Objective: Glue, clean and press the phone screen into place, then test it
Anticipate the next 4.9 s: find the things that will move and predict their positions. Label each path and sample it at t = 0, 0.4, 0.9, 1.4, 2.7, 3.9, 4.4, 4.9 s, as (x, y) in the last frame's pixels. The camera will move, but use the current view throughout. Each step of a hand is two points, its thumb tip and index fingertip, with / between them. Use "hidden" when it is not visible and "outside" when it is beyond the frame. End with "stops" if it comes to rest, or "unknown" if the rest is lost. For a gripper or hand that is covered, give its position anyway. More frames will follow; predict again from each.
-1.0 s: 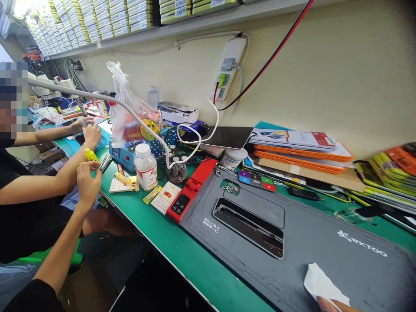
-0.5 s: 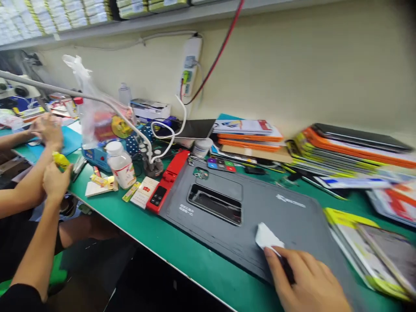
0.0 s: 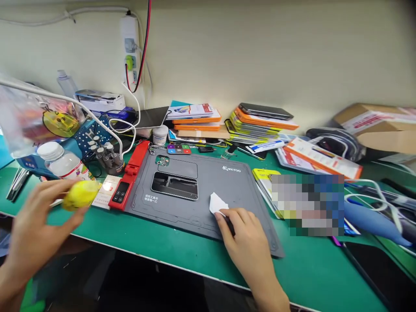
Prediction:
yellow squeeze bottle: (83, 194) (161, 178) (147, 179) (125, 178) hidden hidden hidden hidden
white cleaning cloth: (218, 205) (220, 202) (221, 203) (221, 203) (193, 191) (179, 176) (173, 185) (168, 192)
left hand: (100, 206)/(95, 184) (159, 183)/(162, 172) (144, 183)/(147, 172) (121, 187)/(116, 174) unknown
right hand: (217, 216)/(218, 216) (221, 215)/(219, 215) (222, 215)/(219, 215) (221, 215)/(220, 215) (193, 206)/(189, 186) (175, 201)/(176, 177) (170, 204)/(170, 178) (165, 206)/(162, 181)

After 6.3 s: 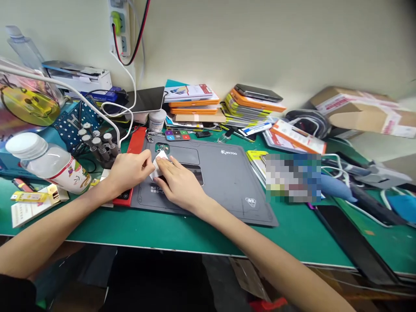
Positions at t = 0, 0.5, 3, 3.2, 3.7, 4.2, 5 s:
yellow squeeze bottle: hidden hidden (88, 202) (158, 182) (186, 168) (149, 173) hidden
white cleaning cloth: (159, 164) (169, 180) (222, 197) (223, 196) (225, 196) (224, 197) (228, 187)
left hand: (148, 161)/(146, 166) (148, 161)/(145, 166) (92, 218)/(74, 193) (152, 189)/(153, 170) (170, 172)/(177, 162) (142, 176)/(146, 164) unknown
right hand: (156, 186)/(155, 166) (168, 195)/(165, 172) (229, 199)/(221, 193) (230, 198)/(221, 194) (233, 197)/(224, 193) (232, 198)/(223, 195) (233, 188)/(230, 190)

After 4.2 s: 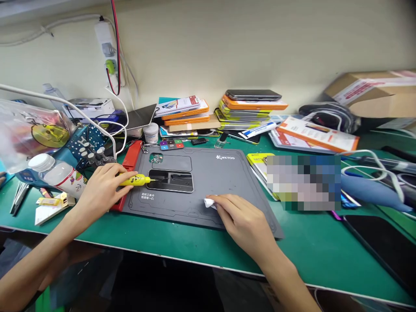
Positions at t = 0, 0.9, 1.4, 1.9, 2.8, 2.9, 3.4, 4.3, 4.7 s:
yellow squeeze bottle: (135, 180) hidden hidden hidden (25, 206) stops
white cleaning cloth: (209, 203) (212, 193) (211, 182) (208, 188) (179, 214) (177, 213) (176, 211) (186, 219) (186, 243)
right hand: (217, 204)/(209, 201) (215, 194)/(216, 196) (210, 174)/(216, 177) (213, 186)/(218, 196) (199, 211)/(182, 193) (192, 216)/(178, 196) (189, 214)/(195, 191) (205, 218)/(201, 220) (201, 240)/(182, 209)

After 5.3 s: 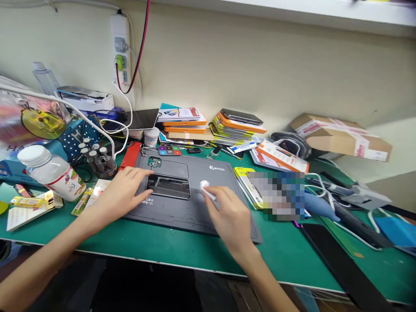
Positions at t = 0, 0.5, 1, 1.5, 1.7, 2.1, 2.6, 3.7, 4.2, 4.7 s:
white cleaning cloth: (206, 189) (187, 193) (182, 189) (175, 179) (175, 190) (171, 191) (166, 182) (154, 187) (150, 178) (160, 180)
left hand: (153, 191)/(154, 176) (155, 192)/(154, 167) (142, 171)/(147, 168) (136, 171)/(141, 176) (137, 172)/(141, 176) (137, 172)/(141, 177) (134, 171)/(132, 180) stops
right hand: (203, 195)/(200, 194) (182, 218)/(181, 192) (177, 215)/(175, 187) (174, 209)/(171, 184) (171, 215)/(169, 187) (170, 210)/(163, 187) (165, 205)/(159, 186) (147, 207)/(144, 185) (143, 202)/(144, 184) (157, 205)/(154, 182)

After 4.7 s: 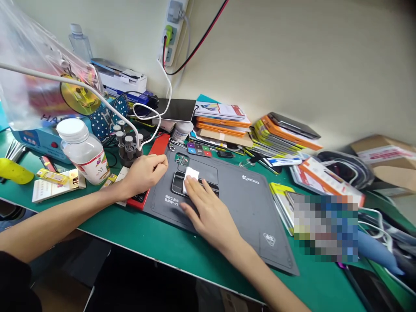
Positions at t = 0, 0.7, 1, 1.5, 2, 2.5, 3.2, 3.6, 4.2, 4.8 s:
white cleaning cloth: (190, 178) (211, 185) (213, 180) (216, 194) (218, 194) (181, 171) (183, 176) (218, 191) (223, 188) (220, 191)
left hand: (163, 163)/(161, 174) (164, 164)/(160, 173) (164, 164)/(160, 173) (164, 164)/(160, 173) (163, 163)/(158, 172) (165, 162)/(161, 172) (165, 163)/(161, 172) (164, 163)/(160, 171) (163, 161)/(160, 171) (164, 210)/(161, 217)
right hand: (182, 204)/(182, 178) (204, 213)/(206, 187) (206, 210)/(209, 185) (211, 219)/(212, 192) (214, 217)/(213, 192) (165, 199)/(170, 172) (169, 211)/(175, 180) (203, 222)/(207, 192) (211, 211)/(210, 186) (216, 213)/(213, 194)

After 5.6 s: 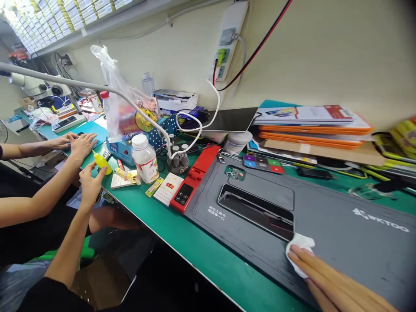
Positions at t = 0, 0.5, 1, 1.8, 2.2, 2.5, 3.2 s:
yellow squeeze bottle: (102, 163) (193, 190) (241, 195) (207, 185) (199, 181) (169, 178) (175, 188)
white cleaning cloth: (301, 232) (308, 246) (312, 245) (307, 244) (306, 242) (312, 243) (302, 229)
left hand: (107, 166)/(99, 161) (186, 199)/(190, 182) (236, 198)/(248, 189) (203, 188)/(213, 181) (200, 189)/(203, 174) (171, 187)/(162, 170) (164, 195)/(173, 178)

